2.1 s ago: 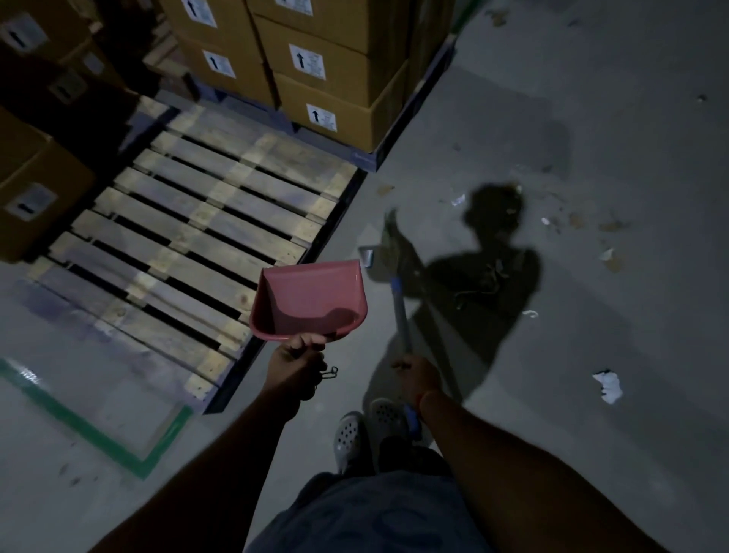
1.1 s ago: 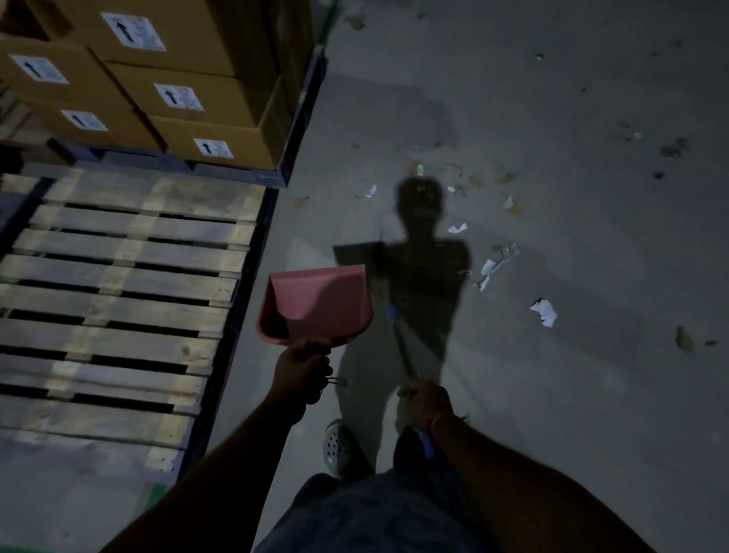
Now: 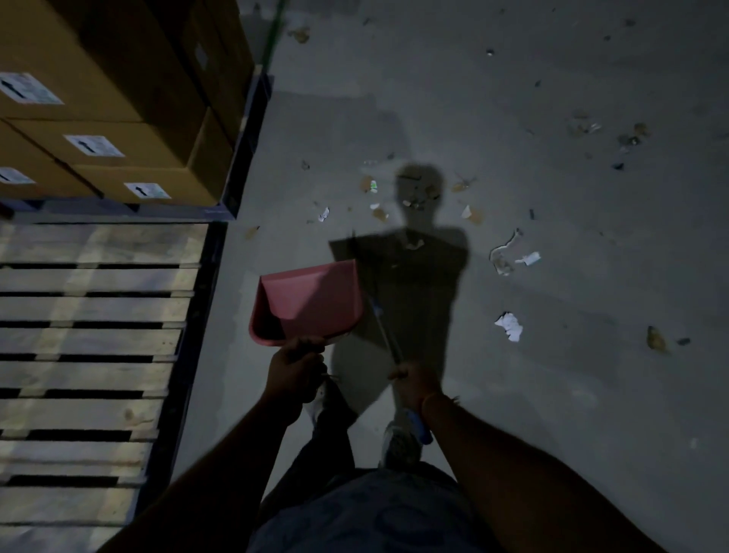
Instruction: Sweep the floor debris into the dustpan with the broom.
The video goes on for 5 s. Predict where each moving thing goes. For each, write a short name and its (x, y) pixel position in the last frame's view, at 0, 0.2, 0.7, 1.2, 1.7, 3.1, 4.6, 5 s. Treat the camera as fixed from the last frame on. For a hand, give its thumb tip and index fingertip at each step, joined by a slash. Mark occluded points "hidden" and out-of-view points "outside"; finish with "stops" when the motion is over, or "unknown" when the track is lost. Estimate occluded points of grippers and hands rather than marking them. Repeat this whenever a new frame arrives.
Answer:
red plastic dustpan: (308, 303) (288, 276) (225, 230) (182, 230) (216, 203) hidden (284, 28) (300, 6)
blue-handled broom: (388, 337) (408, 305) (349, 246) (253, 248) (298, 223) hidden (387, 75) (351, 65)
left hand: (318, 358)/(324, 349) (299, 329)/(305, 320) (239, 278)/(245, 268) (201, 273)/(205, 263) (233, 243)/(237, 235) unknown
right hand: (400, 383)/(392, 379) (398, 344)/(398, 347) (337, 295)/(336, 289) (263, 279)/(256, 279) (295, 253)/(299, 256) unknown

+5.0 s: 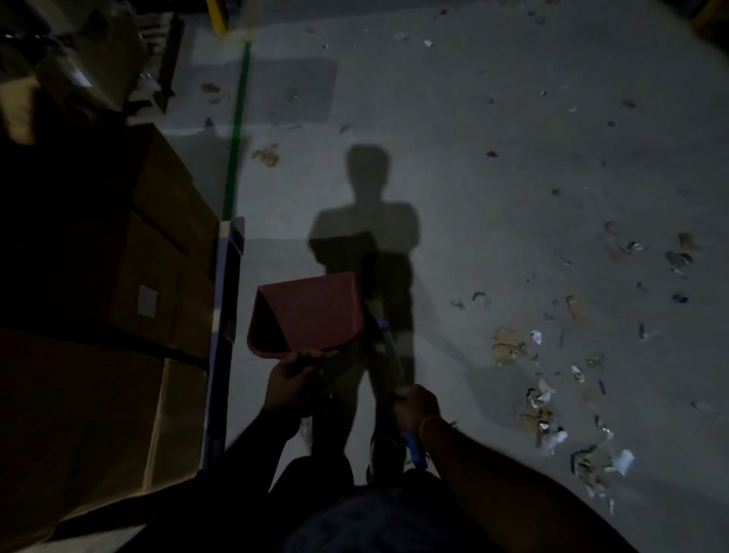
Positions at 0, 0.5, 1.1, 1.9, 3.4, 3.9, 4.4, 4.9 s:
red plastic dustpan: (306, 316) (269, 257) (233, 198) (244, 114) (193, 45) (213, 21) (200, 13) (162, 3)
blue-handled broom: (392, 357) (448, 310) (296, 240) (353, 144) (253, 83) (291, 59) (283, 37) (208, 49)
large crumpled brown scrap: (265, 156) (265, 156) (265, 156) (265, 156) (265, 156) (265, 156) (421, 97) (444, 125)
right hand: (401, 404)/(401, 393) (399, 336)/(400, 340) (305, 274)/(306, 270) (340, 181)/(340, 181) (264, 104)/(264, 108) (286, 68)/(291, 80) (276, 61)/(278, 65) (221, 60)/(220, 66)

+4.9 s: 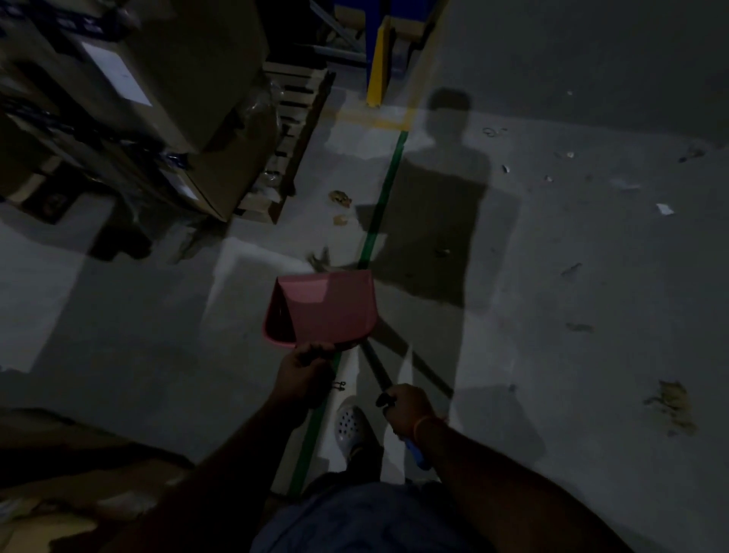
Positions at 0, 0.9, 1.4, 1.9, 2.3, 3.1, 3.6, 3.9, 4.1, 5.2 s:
red plastic dustpan: (321, 309) (309, 236) (301, 202) (313, 204) (347, 211) (349, 209) (370, 200) (368, 198) (356, 199) (435, 166)
blue-handled broom: (371, 356) (398, 247) (357, 199) (397, 219) (476, 239) (386, 223) (453, 224) (485, 217) (472, 215) (543, 205)
small crumpled brown scrap: (339, 198) (339, 198) (345, 168) (426, 177) (493, 184) stops
left hand: (325, 363)/(333, 357) (315, 287)/(322, 278) (312, 246)/(318, 238) (324, 245)/(329, 239) (350, 255)/(357, 250) (367, 254)/(372, 245) (387, 242)/(391, 233) (381, 240)/(385, 231) (368, 241)/(374, 232) (443, 209)/(449, 201)
right hand: (391, 408)/(382, 403) (397, 300)/(391, 297) (358, 231)/(355, 234) (383, 245)/(382, 248) (452, 259)/(450, 268) (392, 246)/(394, 250) (447, 245)/(446, 253) (469, 249)/(466, 253) (458, 256)/(454, 255) (518, 243)/(514, 243)

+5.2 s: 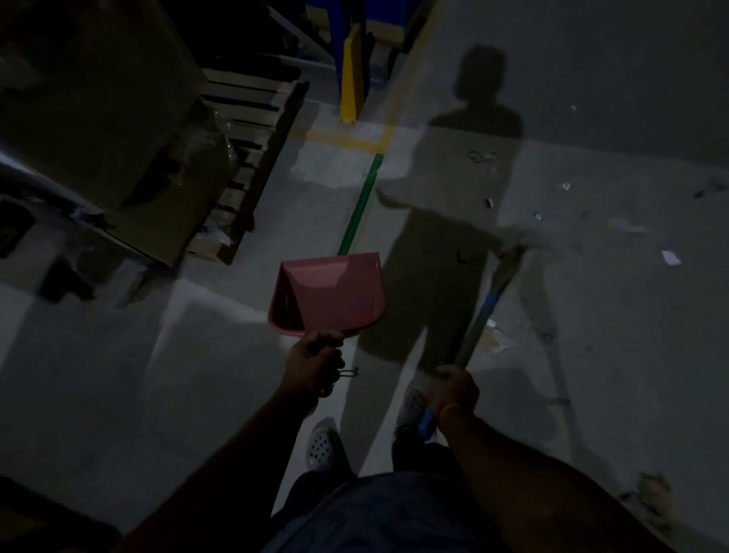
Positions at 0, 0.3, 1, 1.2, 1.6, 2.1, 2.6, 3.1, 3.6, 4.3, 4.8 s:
red plastic dustpan: (328, 295) (361, 286) (363, 290) (330, 300) (295, 311) (326, 318) (380, 331) (461, 346) (479, 310) (434, 192) (421, 154)
blue-handled broom: (477, 328) (451, 304) (496, 336) (431, 319) (360, 343) (447, 354) (439, 383) (581, 443) (520, 354) (552, 281) (487, 192)
small crumpled brown scrap: (439, 268) (439, 268) (570, 248) (554, 236) stops
left hand: (334, 354)/(340, 345) (364, 346)/(373, 336) (363, 350)/(372, 340) (331, 359)/(339, 350) (298, 370)/(307, 360) (325, 374)/(332, 368) (369, 381)/(377, 381) (449, 400)/(458, 397) (465, 365)/(476, 362) (423, 237)/(432, 234) (415, 195)/(423, 192)
right hand: (440, 378)/(438, 373) (440, 358)/(436, 351) (458, 389)/(457, 381) (420, 387)/(414, 375) (375, 395)/(366, 387) (421, 394)/(420, 394) (432, 455)/(427, 445) (527, 464)/(522, 469) (513, 413)/(500, 400) (502, 295)/(500, 302) (471, 234)/(464, 227)

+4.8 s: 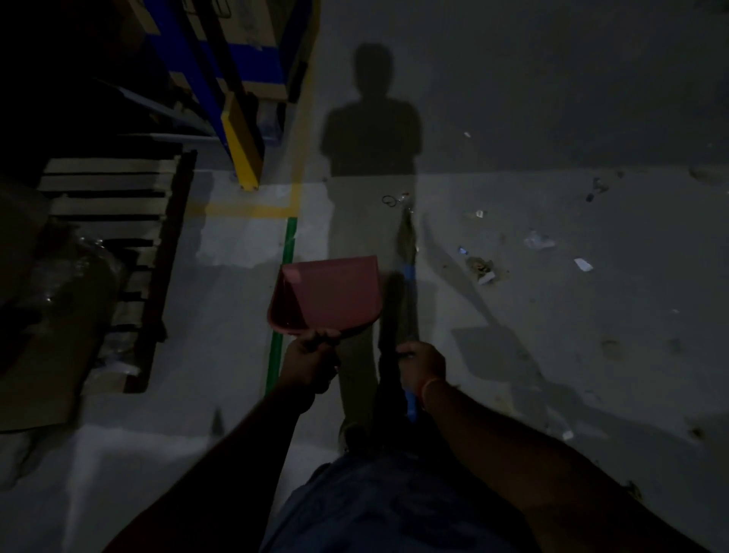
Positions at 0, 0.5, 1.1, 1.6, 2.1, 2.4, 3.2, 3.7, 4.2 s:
red plastic dustpan: (326, 296) (367, 219) (367, 159) (359, 124) (391, 108) (409, 79) (455, 39) (489, 60) (525, 82)
blue-handled broom: (409, 308) (484, 281) (436, 200) (436, 195) (497, 176) (472, 120) (515, 99) (518, 125) (521, 154)
small crumpled brown scrap: (481, 269) (520, 238) (593, 306) (593, 306) (593, 306) (593, 306) (593, 306) (608, 315) (624, 324)
flat white scrap: (583, 265) (583, 265) (583, 265) (583, 265) (583, 265) (583, 265) (583, 265) (615, 308) (652, 359)
left hand: (331, 347)/(338, 344) (368, 266)/(376, 259) (366, 202)/(374, 198) (355, 164)/(362, 159) (383, 144)/(390, 141) (399, 113)/(406, 111) (444, 69)/(452, 64) unknown
right hand: (404, 361)/(395, 353) (455, 298)/(455, 305) (424, 243)/(423, 241) (422, 216)/(421, 226) (450, 202)/(452, 199) (452, 149)/(448, 149) (492, 110)/(490, 111) unknown

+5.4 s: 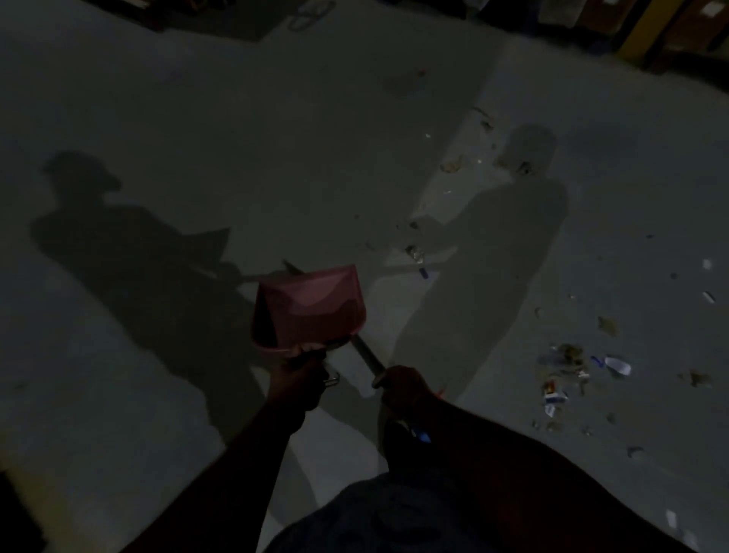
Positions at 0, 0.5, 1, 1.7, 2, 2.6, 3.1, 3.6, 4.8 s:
red plastic dustpan: hidden hidden (350, 221) (334, 207) (350, 211) (399, 238) (365, 206) (307, 179) (363, 98)
blue-handled broom: (362, 348) (391, 298) (417, 253) (418, 246) (470, 262) (445, 310) (488, 259) (352, 222) (441, 133)

